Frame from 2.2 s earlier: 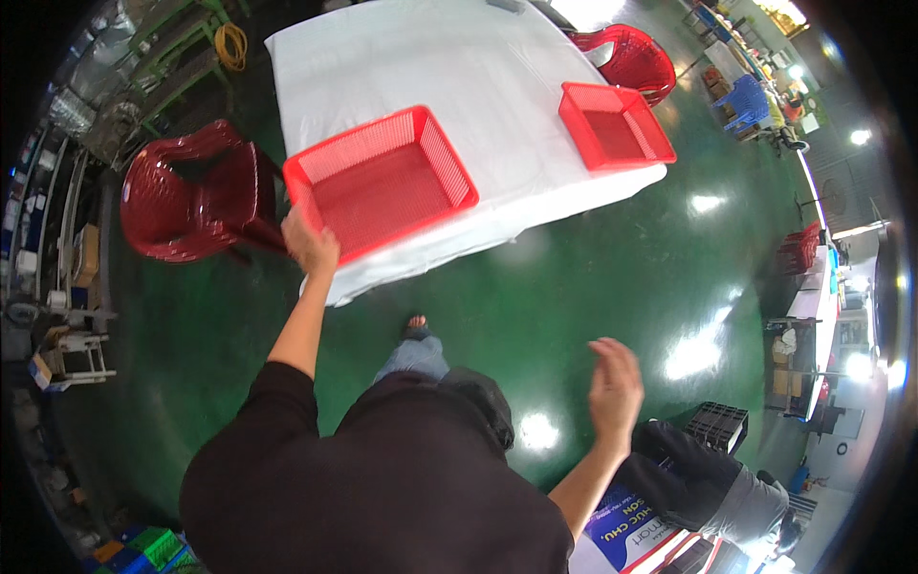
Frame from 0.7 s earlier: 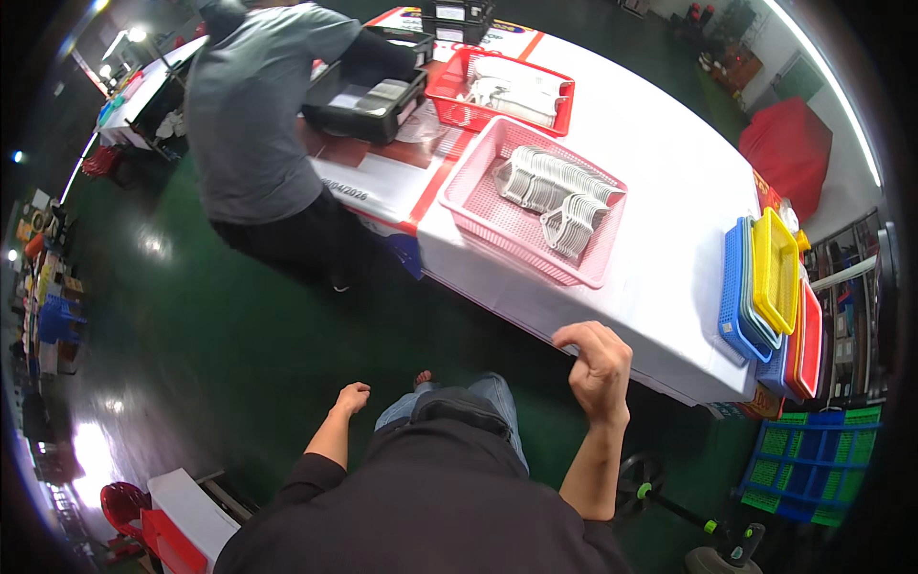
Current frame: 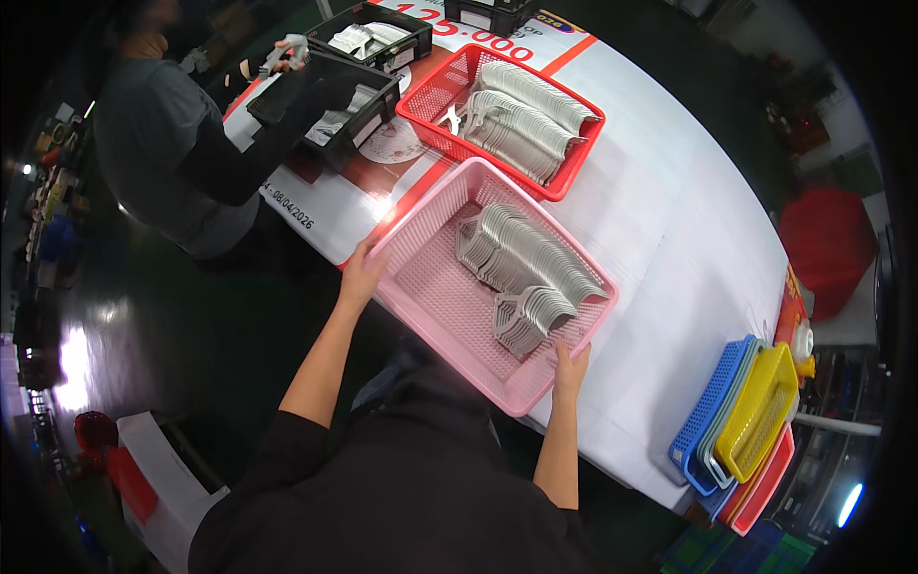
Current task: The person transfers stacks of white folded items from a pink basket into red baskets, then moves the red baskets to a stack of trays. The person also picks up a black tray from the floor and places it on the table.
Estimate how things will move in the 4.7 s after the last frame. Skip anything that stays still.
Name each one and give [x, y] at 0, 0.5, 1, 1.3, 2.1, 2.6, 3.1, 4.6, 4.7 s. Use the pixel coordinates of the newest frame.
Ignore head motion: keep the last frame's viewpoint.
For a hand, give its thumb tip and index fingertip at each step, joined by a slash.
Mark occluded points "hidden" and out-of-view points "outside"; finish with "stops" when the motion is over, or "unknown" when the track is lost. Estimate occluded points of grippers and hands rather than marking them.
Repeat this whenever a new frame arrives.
pink plastic basket with metal parts: [493, 284] [479, 260] [459, 254] [493, 274] [498, 281] [499, 285] [503, 286] [514, 287] [514, 287]
left hand: [379, 249]/[376, 237] [368, 261]/[366, 244] [366, 266]/[363, 248] [409, 274]/[407, 259] [420, 262]/[418, 257] [413, 255]/[413, 258] [401, 252]/[401, 259] [379, 267]/[379, 253] [367, 274]/[369, 259]
right hand: [559, 342]/[578, 330] [561, 337]/[574, 319] [564, 331]/[582, 313] [591, 352]/[607, 334] [598, 343]/[605, 335] [596, 340]/[603, 331] [594, 339]/[601, 328] [589, 316]/[620, 302] [567, 305]/[600, 287]

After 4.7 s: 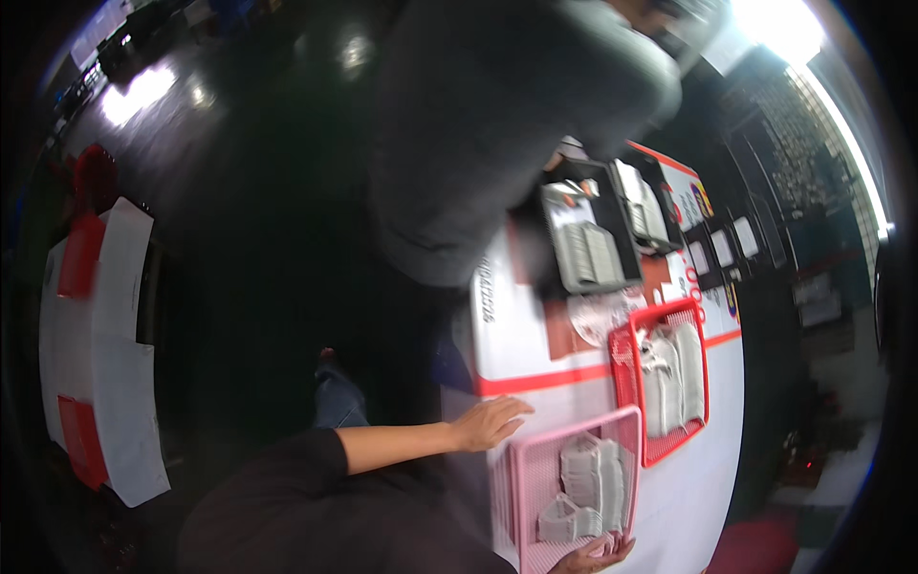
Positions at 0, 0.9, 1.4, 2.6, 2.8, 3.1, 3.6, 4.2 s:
left hand: [519, 424]/[527, 411] [335, 154]/[340, 157] [303, 91]/[299, 94] [556, 61]/[560, 77] [566, 79]/[565, 93] [576, 110]/[572, 119] [582, 131]/[580, 136] [574, 160]/[579, 170]
right hand: [604, 537]/[629, 540] [439, 354]/[438, 353] [334, 210]/[332, 211] [473, 52]/[470, 54] [482, 50]/[483, 52] [536, 95]/[531, 95] [554, 156]/[553, 160] [537, 161]/[535, 174]

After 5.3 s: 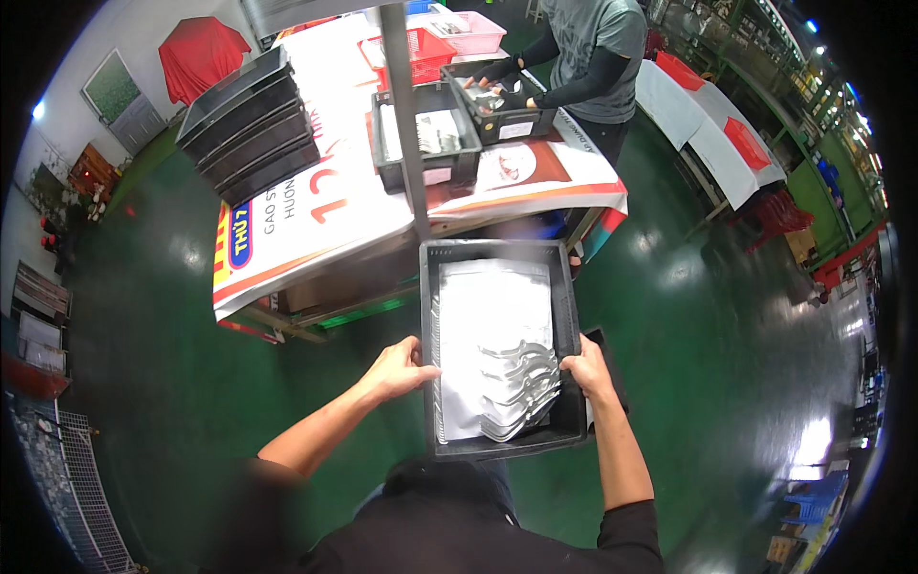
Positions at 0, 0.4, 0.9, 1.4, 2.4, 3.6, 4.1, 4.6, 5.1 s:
black tray with paper and a few metal parts: [501, 346] [561, 242] [551, 203] [542, 199] [544, 198] [543, 197] [545, 192] [542, 205] [542, 200]
left hand: [437, 370]/[420, 362] [514, 258]/[493, 253] [518, 210]/[496, 210] [505, 204]/[484, 201] [506, 204]/[485, 201] [509, 204]/[485, 199] [515, 188]/[488, 181] [659, 68]/[650, 66] [621, 101]/[616, 84]
right hand: [564, 365]/[558, 337] [616, 259]/[607, 239] [597, 212]/[589, 200] [582, 191]/[586, 167] [581, 186]/[591, 177] stops

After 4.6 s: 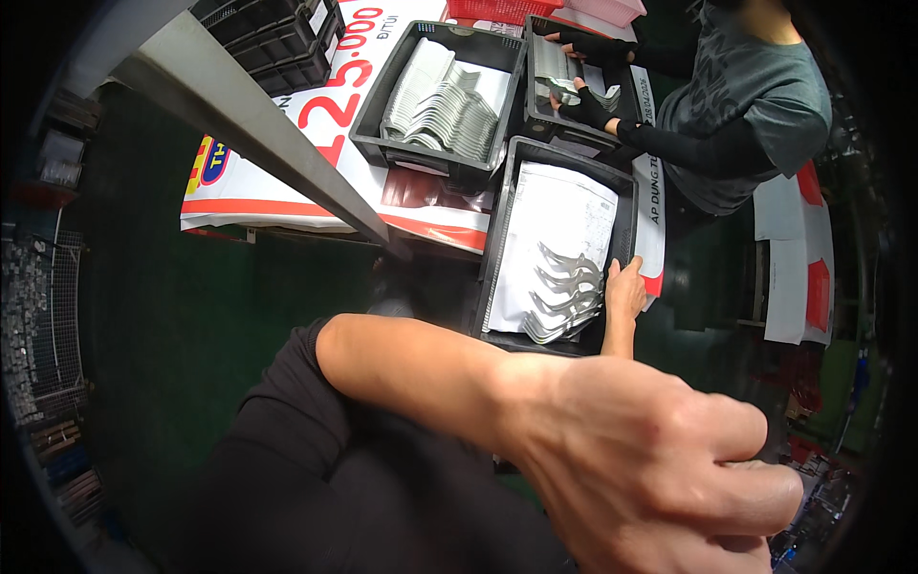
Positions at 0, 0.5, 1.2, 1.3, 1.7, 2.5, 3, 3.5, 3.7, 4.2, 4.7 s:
left hand: [735, 520]/[694, 557] [664, 394]/[684, 378] [506, 220]/[491, 183] [506, 217]/[490, 180] [509, 219]/[488, 178] [510, 224]/[489, 179] stops
right hand: [616, 261]/[634, 264] [614, 260]/[634, 265] [613, 258]/[632, 260] [612, 256]/[632, 259] [617, 304]/[637, 294] [616, 325]/[630, 308] stops

